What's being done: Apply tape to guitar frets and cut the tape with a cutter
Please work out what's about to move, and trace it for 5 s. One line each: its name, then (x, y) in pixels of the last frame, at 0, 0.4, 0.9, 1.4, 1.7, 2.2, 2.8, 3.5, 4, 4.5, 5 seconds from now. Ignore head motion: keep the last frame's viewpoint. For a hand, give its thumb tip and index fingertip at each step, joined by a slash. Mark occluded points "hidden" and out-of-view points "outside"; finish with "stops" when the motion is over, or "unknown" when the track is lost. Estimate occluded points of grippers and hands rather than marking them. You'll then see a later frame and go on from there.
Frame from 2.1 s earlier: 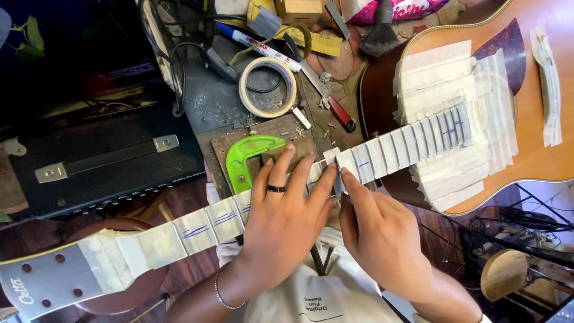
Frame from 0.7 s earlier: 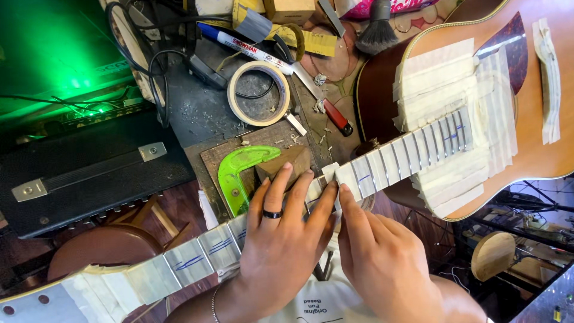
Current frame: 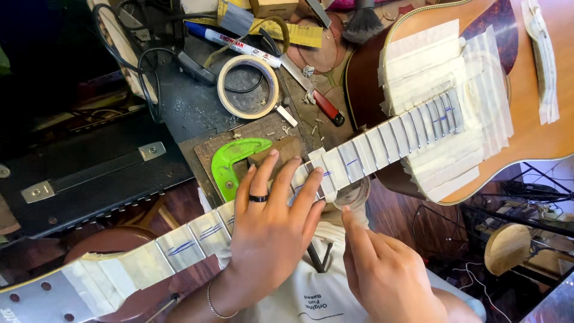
silver cutter blade: (340, 208) (345, 209) (341, 207) (337, 197) (336, 195) (334, 204) (334, 206) (438, 159) (441, 161) (439, 170) (439, 170)
left hand: (325, 197)/(321, 174) (329, 200)/(330, 182) (335, 206)/(339, 203) (331, 207)/(339, 202) (335, 208)/(339, 203) (337, 203)/(341, 203) (340, 203)/(342, 202) (336, 197)/(349, 192) (328, 186)/(349, 184) (344, 196)/(350, 183) (341, 194)/(349, 188)
right hand: (350, 239)/(346, 210) (362, 246)/(359, 219) (354, 232)/(352, 206) (355, 231)/(350, 206) (353, 230)/(349, 203) (356, 235)/(349, 209) (358, 236)/(349, 208) (447, 177)/(454, 153) (451, 176)/(462, 155) (396, 222)/(389, 207) (327, 189)/(322, 187)

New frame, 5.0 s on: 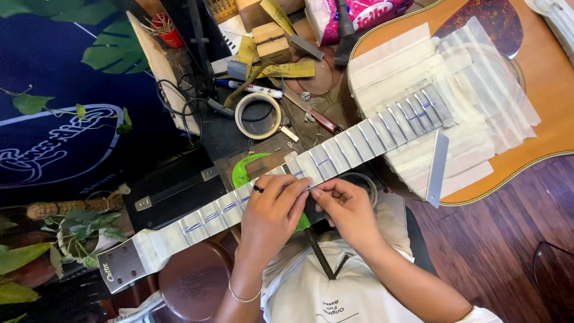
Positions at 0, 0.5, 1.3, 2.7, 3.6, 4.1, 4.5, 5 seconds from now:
left hand: (305, 190)/(308, 183) (304, 188)/(307, 182) (288, 157)/(292, 157) (267, 141)/(271, 154) (294, 157)/(294, 159) (295, 156)/(290, 163) (296, 154)/(288, 164) (304, 152)/(290, 161)
right hand: (316, 193)/(313, 191) (311, 189)/(308, 190) (310, 224)/(308, 225) (294, 242)/(294, 243) (269, 254)/(270, 250) (271, 254)/(272, 248) (271, 252)/(272, 247) (273, 254)/(276, 251)

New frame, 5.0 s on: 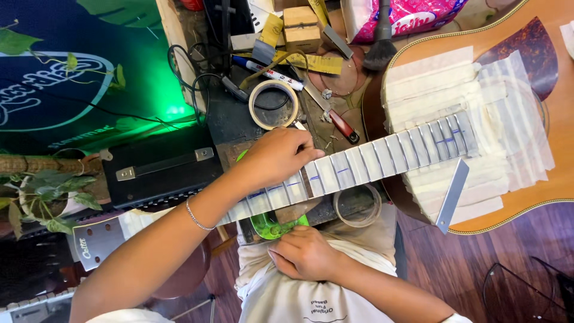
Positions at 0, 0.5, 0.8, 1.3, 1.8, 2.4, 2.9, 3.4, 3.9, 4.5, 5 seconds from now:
small masking tape scrap: hidden hidden hidden hidden (495, 217) (505, 223) (471, 207) (512, 211) hidden hidden hidden
left hand: (322, 153)/(305, 160) (323, 197)/(319, 160) (320, 198)/(320, 157) (418, 237)/(412, 180) (430, 232)/(441, 209) (412, 218)/(415, 191) (407, 199)/(405, 186) (403, 195)/(402, 192) (407, 194)/(408, 190) (405, 193)/(410, 191) (411, 195)/(415, 190)
right hand: (271, 252)/(273, 249) (274, 254)/(280, 251) (278, 256)/(288, 253) (394, 254)/(408, 223) (484, 220)/(481, 213) (511, 227)/(508, 226) (462, 210)/(477, 200) (504, 207)/(518, 215) (463, 213)/(473, 213) (460, 217)/(468, 219) (453, 218)/(460, 218)

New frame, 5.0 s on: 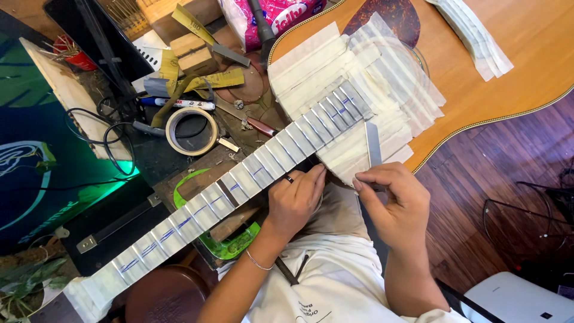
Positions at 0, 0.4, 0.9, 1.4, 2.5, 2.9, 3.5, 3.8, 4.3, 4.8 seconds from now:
narrow masking tape strip: hidden (336, 174) (336, 174) (332, 173) (349, 167) (338, 164) (356, 160) (359, 160) stops
left hand: (322, 171)/(323, 166) (320, 171)/(322, 167) (320, 172)/(320, 169) (317, 172)/(319, 171) (330, 165)/(333, 157) (319, 187)/(321, 185) (347, 149)/(356, 149) (349, 145)/(359, 148) (349, 144)/(361, 147) (353, 141)/(356, 146)
right hand: (353, 179)/(358, 178) (343, 180)/(346, 179) (352, 179)/(355, 177) (359, 180)/(364, 179) (382, 170)/(386, 163) (374, 160)/(372, 152) (377, 164)/(386, 146) (382, 175)/(388, 158) (381, 173)/(387, 157) (380, 171)/(387, 156)

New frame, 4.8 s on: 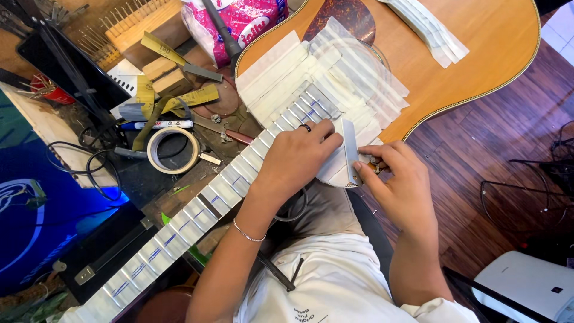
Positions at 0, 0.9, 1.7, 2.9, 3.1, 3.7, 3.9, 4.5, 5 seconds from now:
narrow masking tape strip: (332, 161) (318, 167) (275, 220) (195, 239) (193, 235) (112, 219) (115, 214) (117, 209) (133, 203)
small masking tape scrap: hidden hidden hidden hidden hidden (186, 218) (186, 211) (182, 217) (211, 186)
left hand: (325, 140)/(329, 144) (292, 172)/(297, 173) (261, 216)/(264, 212) (202, 235)/(193, 231) (202, 231)/(186, 231) (181, 229)/(117, 225) (187, 224)/(117, 221) (181, 225)/(120, 220) (176, 228)/(136, 212)
right hand: (355, 165)/(359, 150) (341, 172)/(339, 160) (324, 171)/(319, 160) (256, 218)/(257, 215) (244, 190)/(242, 184) (197, 222)/(173, 208) (196, 226)/(174, 209) (188, 220)/(179, 213) (206, 189)/(217, 200)

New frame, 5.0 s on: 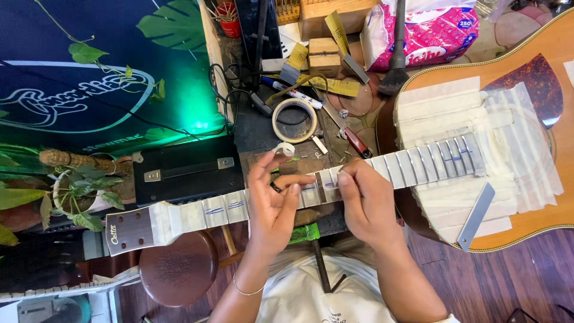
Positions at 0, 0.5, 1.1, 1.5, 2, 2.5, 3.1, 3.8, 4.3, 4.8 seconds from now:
narrow masking tape strip: (284, 149) (296, 162) (298, 172) (301, 179) (300, 206) (327, 213) (325, 207) (320, 194) (320, 186) (319, 186)
small masking tape scrap: (340, 170) (341, 132) stops
left hand: (291, 187)/(269, 156) (292, 188)/(281, 162) (292, 186)/(286, 172) (287, 183)/(288, 173) (291, 203)/(286, 195) (306, 227)/(297, 206) (304, 206)/(293, 197) (309, 178)/(313, 157) (318, 163)/(323, 137) (316, 163)/(325, 136)
right hand: (345, 171)/(341, 185) (350, 148)/(341, 141) (326, 157)/(322, 146) (311, 175)/(307, 175) (320, 209)/(317, 223) (348, 204)/(347, 206) (350, 213)/(366, 215) (328, 215)/(335, 204) (326, 209)/(333, 204) (325, 209)/(333, 204)

